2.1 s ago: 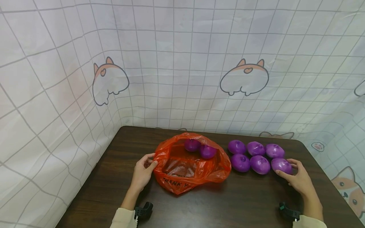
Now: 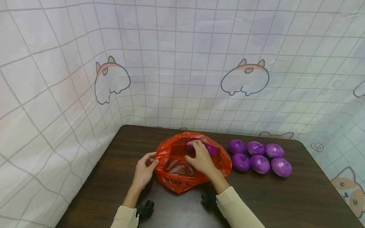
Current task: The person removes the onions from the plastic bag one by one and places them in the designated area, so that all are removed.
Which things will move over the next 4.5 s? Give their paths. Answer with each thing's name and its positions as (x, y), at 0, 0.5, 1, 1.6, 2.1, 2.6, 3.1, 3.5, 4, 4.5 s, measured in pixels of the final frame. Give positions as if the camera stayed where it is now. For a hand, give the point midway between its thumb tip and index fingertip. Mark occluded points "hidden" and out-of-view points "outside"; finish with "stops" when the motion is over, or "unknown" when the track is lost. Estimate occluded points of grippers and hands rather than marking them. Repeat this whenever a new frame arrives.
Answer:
purple onion: (191, 144) (192, 144) (189, 150) (185, 154) (185, 156) (187, 155) (194, 154) (202, 155) (212, 155) (223, 155)
right hand: (185, 149) (188, 142) (186, 146) (182, 153) (182, 154) (184, 154) (192, 153) (199, 154) (209, 154) (220, 154)

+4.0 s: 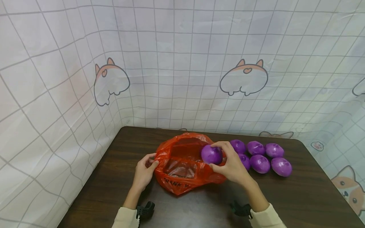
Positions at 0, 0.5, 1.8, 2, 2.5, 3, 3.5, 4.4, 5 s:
purple onion: (212, 155) (222, 155) (243, 170) (243, 174) (244, 177) stops
right hand: (209, 154) (220, 154) (239, 168) (239, 172) (240, 175) (240, 176) (240, 174) (206, 161) (197, 156)

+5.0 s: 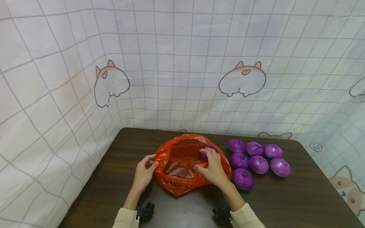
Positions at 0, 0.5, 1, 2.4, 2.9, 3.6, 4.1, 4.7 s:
purple onion: (207, 152) (205, 154) (198, 160) (201, 162) (209, 162) (228, 161) (241, 163) (253, 164)
right hand: (197, 156) (198, 151) (194, 156) (198, 160) (207, 159) (225, 158) (238, 160) (249, 161)

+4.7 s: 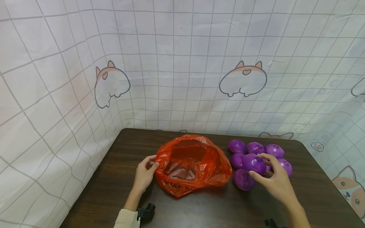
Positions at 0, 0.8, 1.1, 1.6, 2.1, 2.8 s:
purple onion: (254, 165) (269, 173) (274, 178) (275, 182) (272, 186) (267, 184)
right hand: (250, 161) (263, 169) (268, 173) (269, 179) (266, 182) (262, 180)

